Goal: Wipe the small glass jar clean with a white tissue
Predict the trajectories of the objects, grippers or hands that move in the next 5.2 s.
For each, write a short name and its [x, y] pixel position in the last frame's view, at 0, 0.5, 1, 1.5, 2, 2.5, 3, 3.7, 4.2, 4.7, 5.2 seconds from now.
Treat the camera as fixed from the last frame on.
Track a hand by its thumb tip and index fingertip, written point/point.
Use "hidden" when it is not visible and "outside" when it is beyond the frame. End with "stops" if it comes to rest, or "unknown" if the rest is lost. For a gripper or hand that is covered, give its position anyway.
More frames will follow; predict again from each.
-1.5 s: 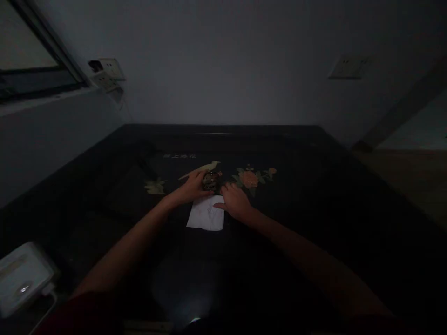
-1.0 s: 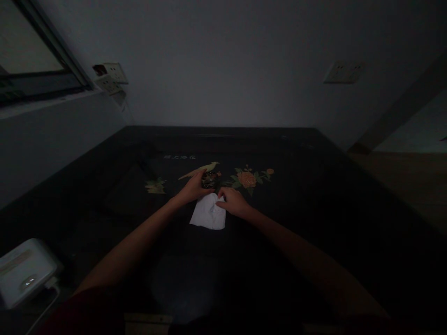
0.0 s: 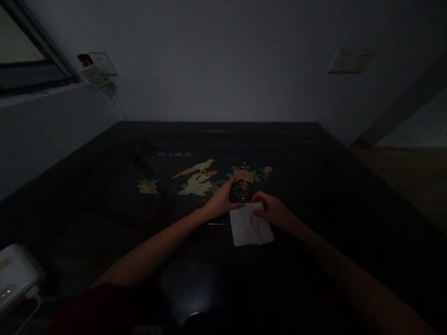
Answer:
small glass jar: [242, 191] [241, 191] [241, 190] [238, 186] [238, 183] [236, 182] [229, 176] [237, 190] [229, 193] [233, 195] [235, 196]
white tissue: [251, 225] [250, 226] [250, 225] [248, 222] [249, 219] [249, 216] [258, 202] [271, 172] [241, 194] [246, 198] [248, 198]
left hand: [244, 206]/[238, 174] [245, 205]/[238, 177] [244, 204]/[239, 180] [245, 199]/[235, 174] [245, 198]/[233, 169] [243, 198]/[234, 171] [236, 191]/[224, 163] [226, 184]/[230, 174] [224, 183]/[241, 185] [224, 184]/[240, 186] [229, 187]/[241, 188]
right hand: [256, 212]/[252, 204] [253, 209]/[252, 202] [251, 209]/[250, 202] [251, 206]/[250, 199] [253, 204]/[251, 198] [253, 200]/[253, 191] [266, 187]/[265, 189] [274, 173]/[272, 169] [248, 205]/[237, 204] [246, 204]/[236, 195] [247, 204]/[234, 197]

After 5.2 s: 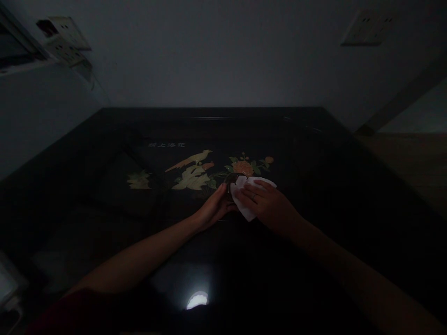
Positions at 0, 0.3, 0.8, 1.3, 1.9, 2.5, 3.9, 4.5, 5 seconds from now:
white tissue: [249, 195] [250, 198] [247, 197] [247, 197] [243, 198] [245, 197] [242, 200] [244, 198] [239, 199]
left hand: [228, 184]/[241, 183] [231, 187]/[237, 180] stops
right hand: [248, 202]/[234, 194] [245, 204]/[233, 196] [246, 203]/[232, 193] [254, 203]/[233, 194] [234, 214]/[230, 191] [245, 206]/[232, 195] [239, 215]/[226, 197] [242, 210]/[230, 197] [226, 226]/[229, 192]

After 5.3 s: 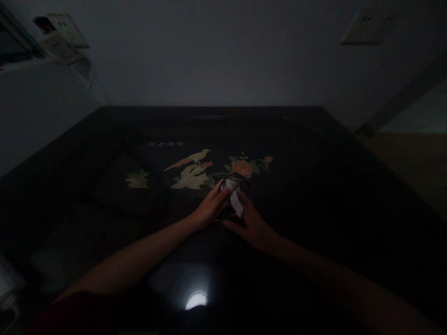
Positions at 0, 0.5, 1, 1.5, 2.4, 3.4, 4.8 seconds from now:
right hand: [224, 222]/[225, 194] [243, 203]/[231, 192] [243, 204]/[231, 193] [234, 215]/[225, 196] [242, 206]/[227, 195] [228, 221]/[224, 194] [230, 219]/[226, 195]

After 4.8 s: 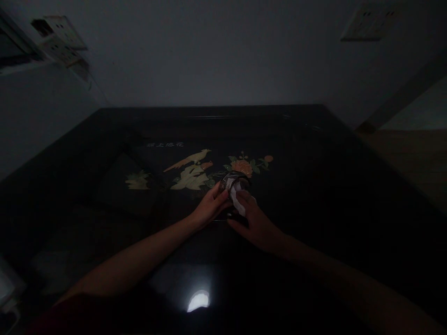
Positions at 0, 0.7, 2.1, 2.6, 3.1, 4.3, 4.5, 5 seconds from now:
left hand: [228, 191]/[234, 181] [225, 184]/[233, 180] [224, 184]/[232, 179] [229, 188]/[233, 179] [224, 183]/[233, 179] [225, 184]/[232, 179] [222, 182]/[233, 179] [228, 188]/[233, 180]
right hand: [229, 219]/[225, 196] [245, 202]/[233, 195] [243, 206]/[229, 195] [228, 225]/[225, 196] [243, 205]/[230, 195] [240, 210]/[226, 195] [243, 208]/[229, 196] [227, 225]/[224, 195]

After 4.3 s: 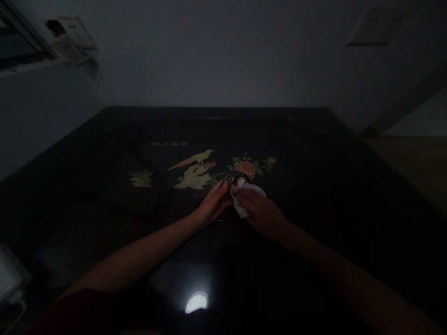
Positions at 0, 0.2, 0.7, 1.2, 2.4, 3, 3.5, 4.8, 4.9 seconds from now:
right hand: [243, 211]/[230, 195] [246, 208]/[232, 196] [230, 225]/[228, 195] [246, 206]/[232, 197] [246, 208]/[231, 193] [243, 209]/[229, 195] [237, 205]/[228, 201] [238, 206]/[231, 207] [236, 210]/[229, 201]

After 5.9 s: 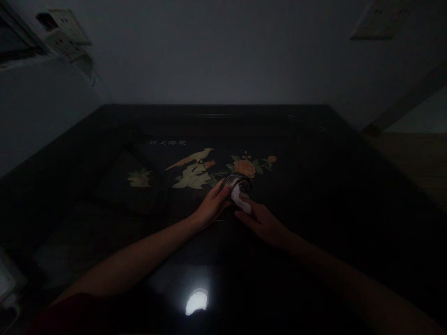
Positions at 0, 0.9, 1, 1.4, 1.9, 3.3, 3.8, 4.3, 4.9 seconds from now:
white tissue: [240, 197] [244, 200] [241, 200] [241, 198] [247, 198] [248, 191] stops
left hand: [230, 186]/[235, 179] [230, 186]/[237, 180] [229, 187]/[235, 179] [228, 185]/[235, 178] [226, 184]/[235, 179] [230, 193]/[231, 170] [237, 199]/[238, 193] [229, 187]/[241, 186] [231, 187]/[241, 184]
right hand: [235, 213]/[228, 202] [236, 212]/[230, 202] [236, 213]/[230, 201] [233, 219]/[228, 202] [243, 210]/[234, 198] [243, 206]/[235, 195] [248, 202]/[242, 199] [249, 206]/[236, 198] [249, 206]/[238, 198]

